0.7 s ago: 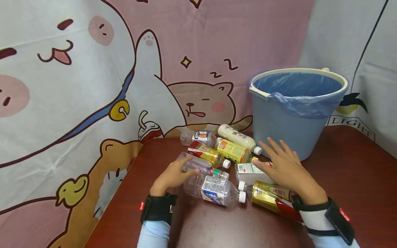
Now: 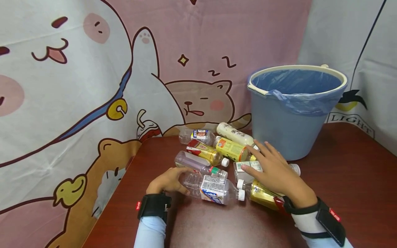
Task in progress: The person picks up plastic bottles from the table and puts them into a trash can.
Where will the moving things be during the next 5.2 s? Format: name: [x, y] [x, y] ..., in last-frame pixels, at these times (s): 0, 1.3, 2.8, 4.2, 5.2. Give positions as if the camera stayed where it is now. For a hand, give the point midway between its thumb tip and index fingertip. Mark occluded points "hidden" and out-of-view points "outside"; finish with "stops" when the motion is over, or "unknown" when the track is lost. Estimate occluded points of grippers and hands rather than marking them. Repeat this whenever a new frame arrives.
clear bottle with blue and white label: [211, 189] [214, 164] [307, 69] hidden hidden
left hand: [190, 185] [189, 165] [204, 158] [210, 162] [179, 154]
right hand: [244, 157] [244, 162] [352, 63] [320, 83] [246, 131]

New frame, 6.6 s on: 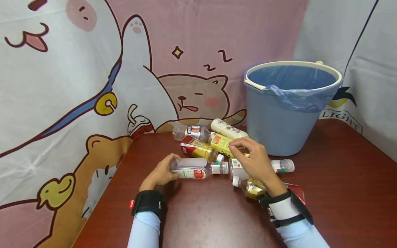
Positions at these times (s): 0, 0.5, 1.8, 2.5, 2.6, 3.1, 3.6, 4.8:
clear bottle with red and white label and green neck band: [196, 168] [196, 168] [213, 149] [212, 150] [212, 150] [212, 150] [281, 89] hidden
left hand: [178, 170] [175, 166] [179, 151] [180, 151] [181, 150] [185, 149] [182, 142] [187, 145]
right hand: [230, 149] [234, 147] [250, 145] [249, 146] [250, 145] [255, 141] [328, 94] [324, 79]

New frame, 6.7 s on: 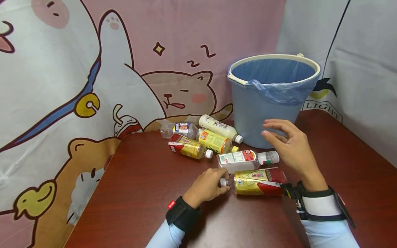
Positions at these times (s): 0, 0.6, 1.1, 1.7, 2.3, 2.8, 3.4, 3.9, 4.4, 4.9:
gold and red labeled bottle: [256, 182] [250, 178] [233, 156] [219, 147] [225, 151] [225, 150] [225, 150] [223, 149] [231, 134] [279, 65]
left hand: [229, 186] [223, 178] [200, 160] [182, 156] [186, 157] [186, 158] [186, 156] [186, 152] [177, 142] [175, 141]
right hand: [263, 130] [266, 128] [272, 127] [257, 144] [253, 147] [253, 148] [253, 148] [253, 146] [264, 128] [313, 56]

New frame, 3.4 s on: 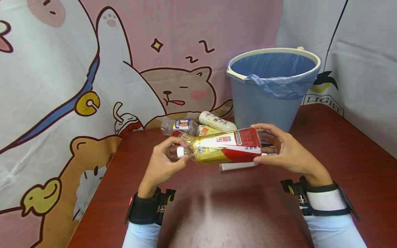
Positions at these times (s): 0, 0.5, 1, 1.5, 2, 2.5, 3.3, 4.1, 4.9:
gold and red labeled bottle: [223, 146] [222, 145] [231, 130] [278, 59] [279, 67] hidden hidden hidden hidden
left hand: [185, 153] [185, 149] [177, 139] [174, 138] [174, 139] [173, 139] [174, 141] [180, 144] [172, 153]
right hand: [253, 144] [253, 142] [263, 124] [312, 49] [296, 58] [291, 69] [278, 124] [239, 139] [240, 139]

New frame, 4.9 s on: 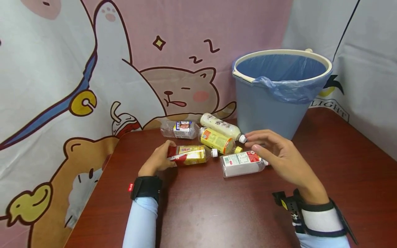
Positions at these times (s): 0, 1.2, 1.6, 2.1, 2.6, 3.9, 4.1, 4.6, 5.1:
gold and red labeled bottle: [190, 155] [220, 149] [227, 149] [232, 149] [231, 149] [289, 67] [290, 73] hidden hidden
left hand: [173, 156] [186, 148] [193, 150] [200, 153] [201, 151] [220, 139] [225, 144] [228, 149] [227, 149]
right hand: [250, 145] [253, 146] [261, 144] [264, 143] [264, 142] [322, 57] [312, 63] [301, 73] [302, 74]

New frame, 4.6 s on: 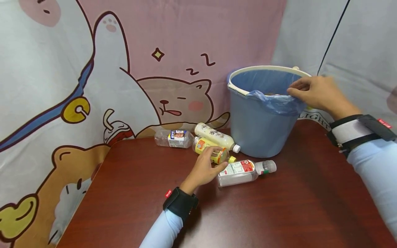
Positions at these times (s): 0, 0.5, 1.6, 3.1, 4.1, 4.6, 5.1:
clear bottle with red and white label and green neck band: [243, 172] [243, 172] [242, 172] [224, 152] [229, 155] [228, 154] [246, 128]
left hand: [224, 157] [223, 157] [225, 175] [194, 152] [199, 155] [198, 154] [190, 141]
right hand: [291, 88] [292, 89] [257, 147] [268, 146] [268, 153] [266, 152] [289, 129]

